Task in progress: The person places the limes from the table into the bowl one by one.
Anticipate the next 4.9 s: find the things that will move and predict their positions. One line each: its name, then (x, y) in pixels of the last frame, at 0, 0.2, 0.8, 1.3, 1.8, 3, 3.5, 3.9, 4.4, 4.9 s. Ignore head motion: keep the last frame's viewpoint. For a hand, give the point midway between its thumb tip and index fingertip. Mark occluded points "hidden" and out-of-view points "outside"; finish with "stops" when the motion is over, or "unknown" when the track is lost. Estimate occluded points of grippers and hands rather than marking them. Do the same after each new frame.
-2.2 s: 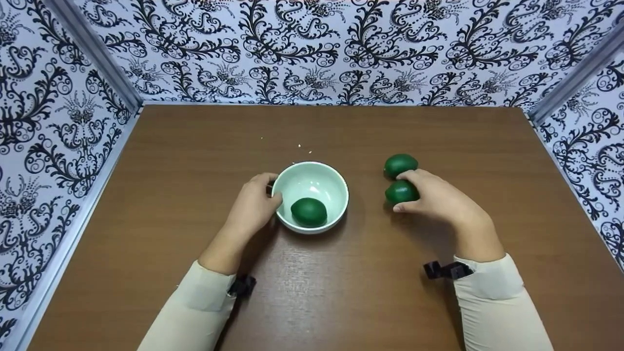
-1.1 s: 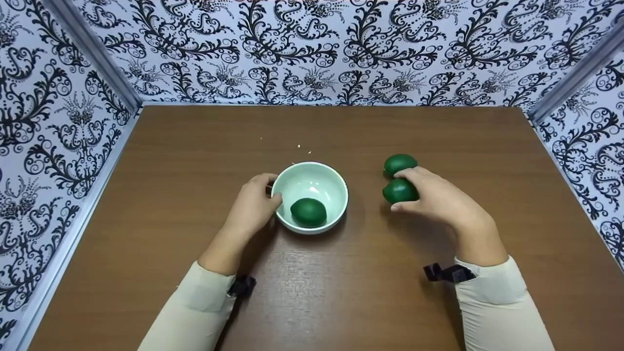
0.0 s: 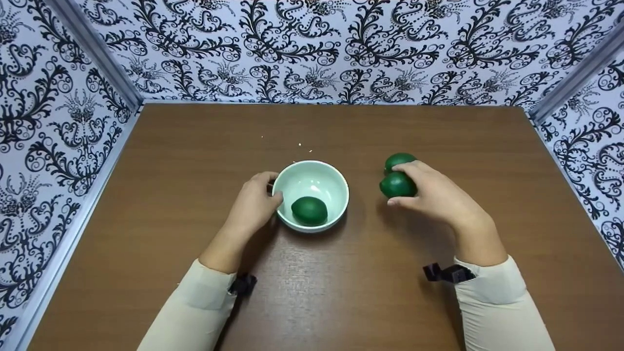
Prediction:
green lime: (398, 185) (397, 184) (395, 178) (390, 177) (387, 177) (367, 178) (358, 180) (351, 183) (340, 188) (334, 190)
right hand: (393, 189) (392, 189) (389, 182) (386, 180) (382, 180) (361, 181) (353, 183) (345, 185) (333, 192) (328, 194)

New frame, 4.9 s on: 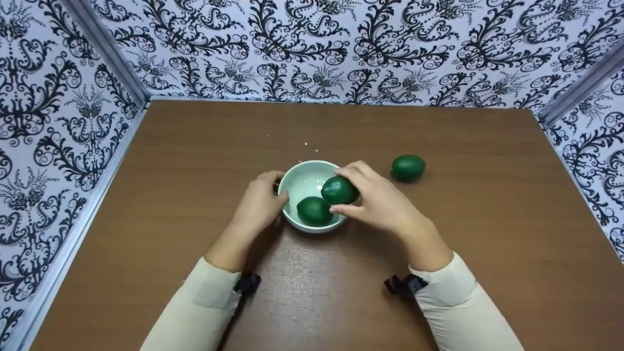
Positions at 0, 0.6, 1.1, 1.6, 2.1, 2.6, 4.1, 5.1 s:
green lime: (340, 191) (337, 193) (334, 194) (332, 196) (331, 194) (327, 187) stops

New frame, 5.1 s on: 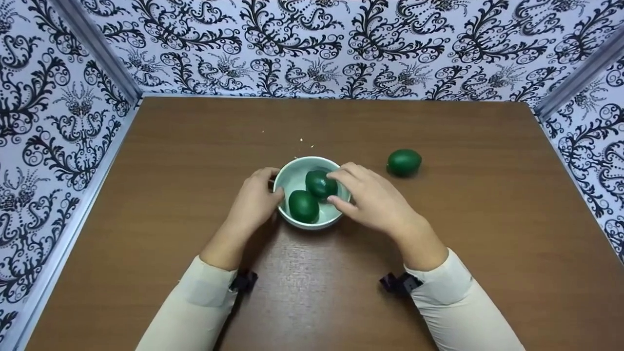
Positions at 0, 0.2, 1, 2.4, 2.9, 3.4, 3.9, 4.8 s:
right hand: (331, 191) (333, 189) (342, 181) (359, 168) (363, 165) (371, 159) (377, 156) (383, 153)

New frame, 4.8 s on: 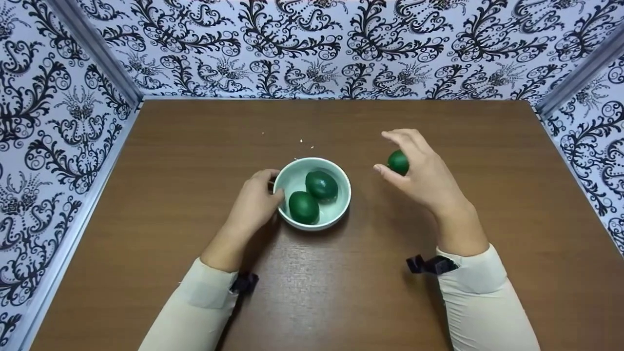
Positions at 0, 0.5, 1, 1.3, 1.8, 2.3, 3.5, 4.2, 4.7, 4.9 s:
right hand: (382, 153) (386, 152) (388, 152) (391, 151) (393, 152) (395, 152) (397, 156) (400, 157) stops

